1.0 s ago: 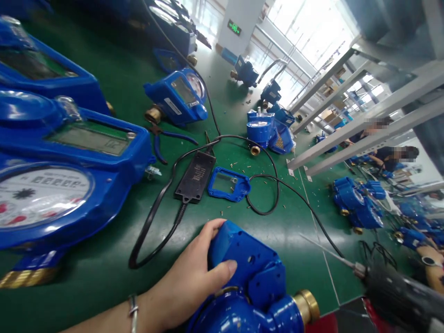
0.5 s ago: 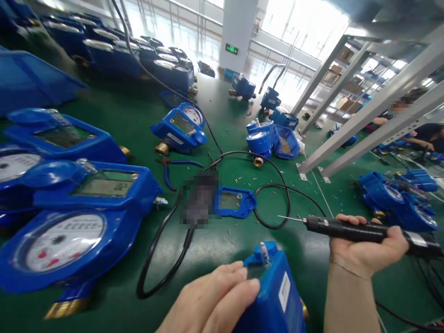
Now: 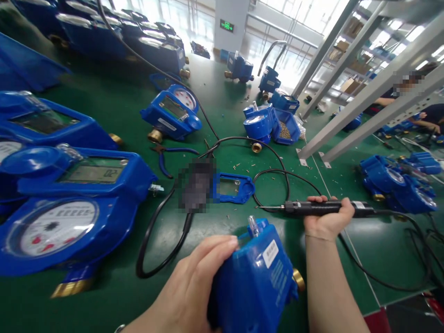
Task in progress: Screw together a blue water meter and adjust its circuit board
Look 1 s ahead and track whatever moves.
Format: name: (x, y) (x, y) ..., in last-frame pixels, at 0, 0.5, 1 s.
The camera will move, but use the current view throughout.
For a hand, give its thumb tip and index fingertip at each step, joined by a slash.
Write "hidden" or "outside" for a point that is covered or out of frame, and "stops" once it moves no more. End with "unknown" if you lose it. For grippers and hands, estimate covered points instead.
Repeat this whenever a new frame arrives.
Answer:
blue water meter with brass fittings: (253, 282) (250, 279) (263, 281)
black corded electric screwdriver: (342, 212) (327, 209) (331, 212)
left hand: (229, 320)/(230, 246) (243, 255)/(227, 216) (249, 247)/(239, 219)

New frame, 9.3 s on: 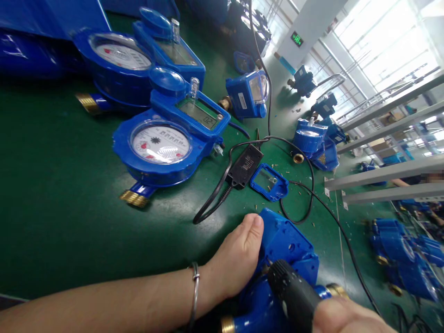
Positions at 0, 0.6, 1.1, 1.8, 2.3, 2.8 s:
blue water meter with brass fittings: (281, 268) (280, 267) (312, 269) (300, 265) (285, 258) (286, 265)
black corded electric screwdriver: hidden hidden (375, 254) (350, 257) stops
left hand: (260, 216)/(268, 232) (269, 217)/(261, 205) (321, 329)/(329, 263) (326, 291)/(356, 289) (300, 237)/(289, 197) (316, 243)/(288, 211)

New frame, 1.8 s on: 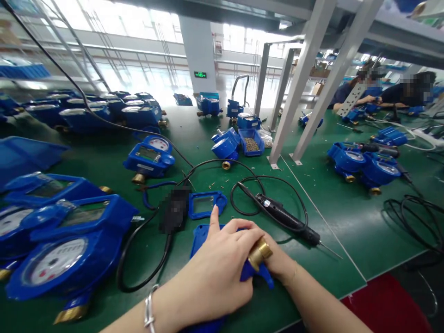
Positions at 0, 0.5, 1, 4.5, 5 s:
blue water meter with brass fittings: (225, 268) (219, 271) (220, 277) (228, 256) (231, 266)
left hand: (241, 276)/(269, 251) (219, 246)/(205, 220) (224, 244)/(212, 229) (207, 257)/(216, 234) unknown

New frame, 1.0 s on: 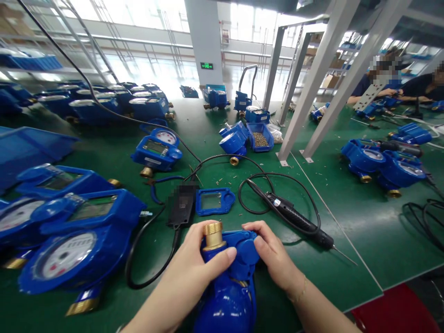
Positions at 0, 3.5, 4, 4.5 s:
blue water meter with brass fittings: (229, 277) (238, 256) (240, 267) (244, 280)
left hand: (234, 244)/(220, 227) (217, 257)/(224, 232) unknown

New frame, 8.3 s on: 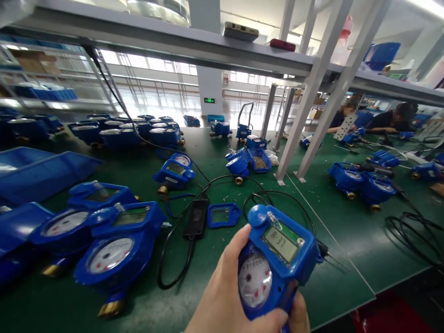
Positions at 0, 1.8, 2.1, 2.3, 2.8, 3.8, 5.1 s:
blue water meter with brass fittings: (274, 264) (233, 262) (239, 260) (241, 254) (230, 254) (242, 272) (238, 268)

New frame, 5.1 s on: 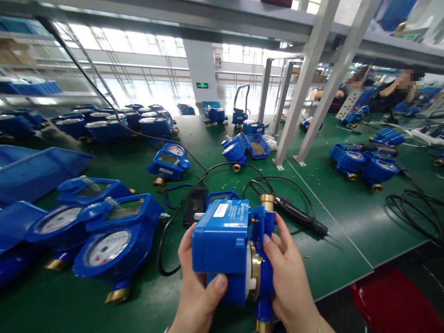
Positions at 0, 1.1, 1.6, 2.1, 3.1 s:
blue water meter with brass fittings: (234, 254) (223, 273) (229, 262) (233, 252) (235, 261)
left hand: (225, 272)/(196, 229) (209, 273)/(206, 239) (214, 255)/(217, 241) (218, 230)/(221, 218) (245, 245)/(241, 226)
right hand: (267, 233)/(275, 217) (256, 279)/(277, 241) (206, 296)/(219, 254) unknown

